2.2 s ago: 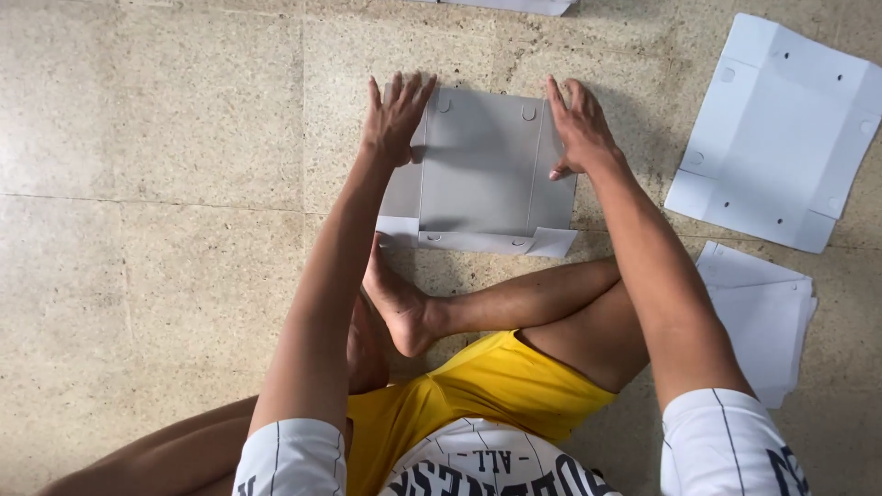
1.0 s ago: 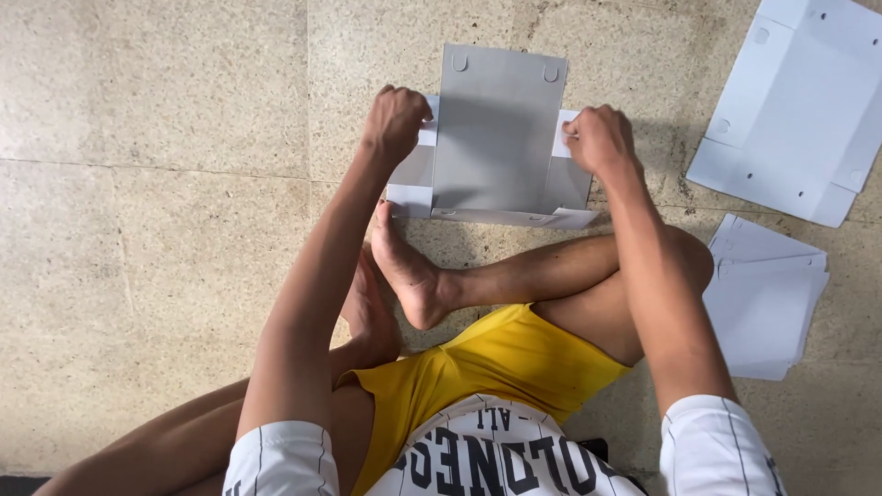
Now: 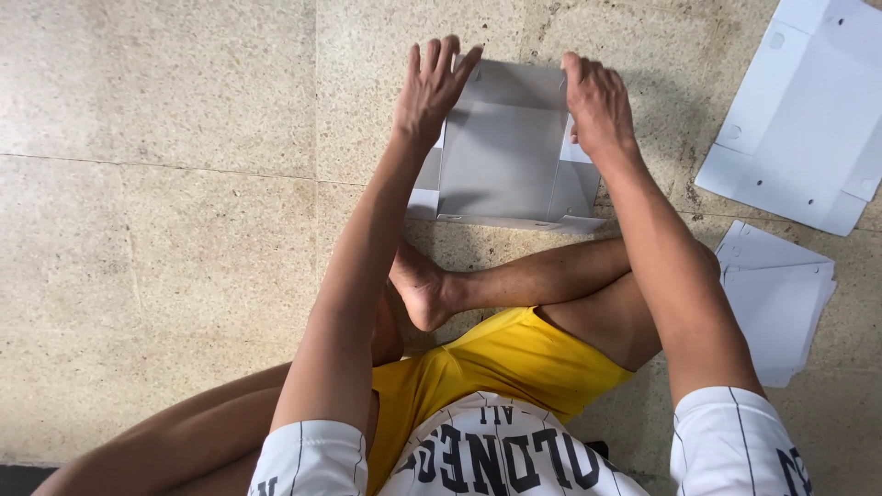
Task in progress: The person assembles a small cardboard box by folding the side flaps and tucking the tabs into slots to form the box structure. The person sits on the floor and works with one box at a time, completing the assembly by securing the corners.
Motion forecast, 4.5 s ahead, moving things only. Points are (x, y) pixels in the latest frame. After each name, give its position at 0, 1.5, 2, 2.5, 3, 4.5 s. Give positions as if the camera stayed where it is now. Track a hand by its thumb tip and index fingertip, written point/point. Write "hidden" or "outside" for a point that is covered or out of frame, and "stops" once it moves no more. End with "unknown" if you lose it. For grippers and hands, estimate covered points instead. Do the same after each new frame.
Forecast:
white cardboard box with grey inside: (502, 149) (496, 163) (492, 164) (491, 165) (495, 173) (499, 176)
left hand: (424, 96)/(474, 45) (468, 150)/(473, 109) (465, 155)/(470, 112) (459, 166)/(470, 116) (428, 163)/(436, 115) (454, 253)/(451, 207)
right hand: (582, 122)/(566, 67) (545, 132)/(537, 118) (527, 148)/(533, 106) (509, 162)/(536, 110) (510, 163)/(535, 112) (555, 231)/(552, 212)

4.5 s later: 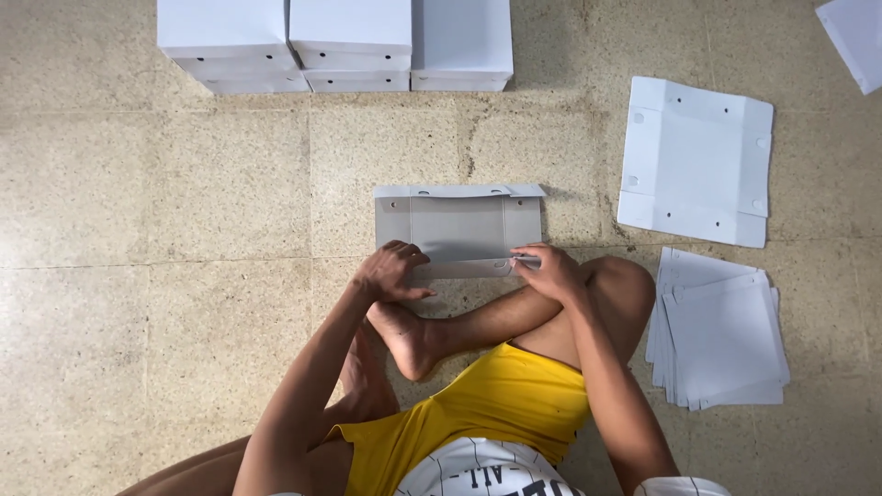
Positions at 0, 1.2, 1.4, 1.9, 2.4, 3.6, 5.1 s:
white cardboard box with grey inside: (459, 230) (445, 189) (446, 188) (448, 189) (447, 191) (443, 185) (450, 191)
left hand: (433, 296)/(427, 262) (406, 242)/(403, 217) (410, 245)/(415, 225) (376, 225)/(349, 208) (366, 226)/(356, 212) (384, 230)/(373, 204) (413, 240)/(408, 216)
right hand: (511, 265)/(508, 253) (512, 251)/(512, 222) (510, 232)/(514, 218) (533, 216)/(548, 205) (516, 226)/(522, 231) (495, 235)/(498, 229) (486, 241)/(498, 218)

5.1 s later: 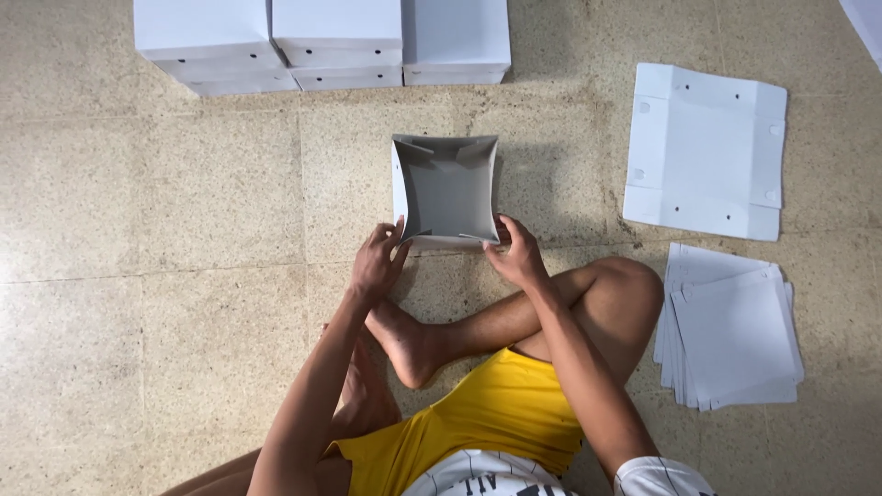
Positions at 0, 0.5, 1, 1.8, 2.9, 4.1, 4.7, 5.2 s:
white cardboard box with grey inside: (446, 192) (438, 183) (455, 185) (454, 162) (419, 177) (409, 179) stops
left hand: (410, 244)/(404, 219) (413, 233)/(405, 213) (431, 233)/(422, 214) (432, 228)/(427, 219) (468, 245)/(466, 241) (464, 244)/(459, 232) (463, 240)/(458, 229) (455, 235)/(457, 227)
right hand: (486, 243)/(498, 219) (473, 230)/(480, 198) (489, 226)/(499, 198) (502, 214)/(512, 190) (462, 216)/(466, 204) (461, 228)/(459, 232) stops

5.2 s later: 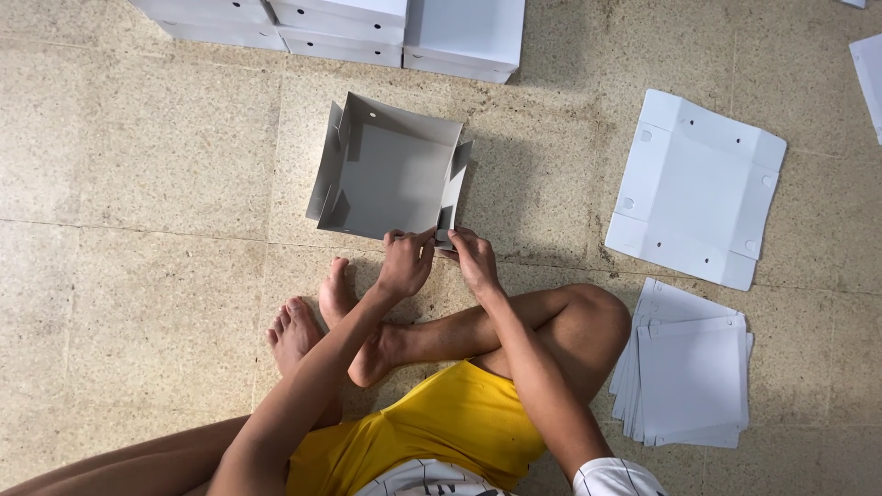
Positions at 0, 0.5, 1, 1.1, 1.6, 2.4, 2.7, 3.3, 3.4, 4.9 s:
white cardboard box with grey inside: (390, 171) (390, 173) (390, 171) (390, 170) (387, 169) (388, 167) (406, 179) (399, 204) (397, 205) (383, 214)
left hand: (433, 241)/(438, 233) (438, 242)/(439, 231) (436, 244)/(438, 225) (436, 244)/(439, 226) (436, 244)/(436, 227) (437, 248)/(439, 230) (446, 264)/(447, 253) (430, 275)/(430, 260) (431, 267)/(425, 249) (448, 230)/(459, 218)
right hand: (448, 234)/(442, 239) (439, 242)/(436, 246) (442, 241)/(440, 239) (442, 241)/(439, 239) (444, 247)/(440, 237) (445, 244)/(434, 238) (463, 244)/(458, 233) (470, 232)/(470, 207) (469, 233)/(466, 210) (450, 224)/(453, 228)

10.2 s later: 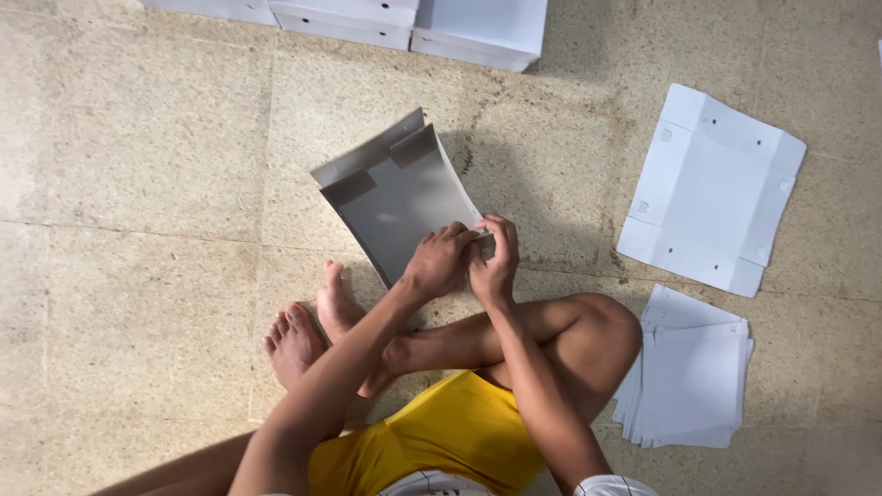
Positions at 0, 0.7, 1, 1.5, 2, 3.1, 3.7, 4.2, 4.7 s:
white cardboard box with grey inside: (400, 204) (404, 196) (426, 184) (443, 197) (441, 194) (450, 180) stops
left hand: (462, 257)/(478, 239) (441, 257)/(436, 245) (397, 245)/(379, 236) (382, 251)/(383, 235) (391, 246)/(379, 236) (396, 241)/(389, 233) stops
right hand: (478, 241)/(476, 227) (473, 253)/(475, 243) (466, 264)/(471, 257) (462, 274)/(473, 258) (462, 268)/(473, 266) (472, 262)/(482, 257) (477, 256)/(480, 257) (474, 248)/(485, 245) (469, 253)/(481, 242)

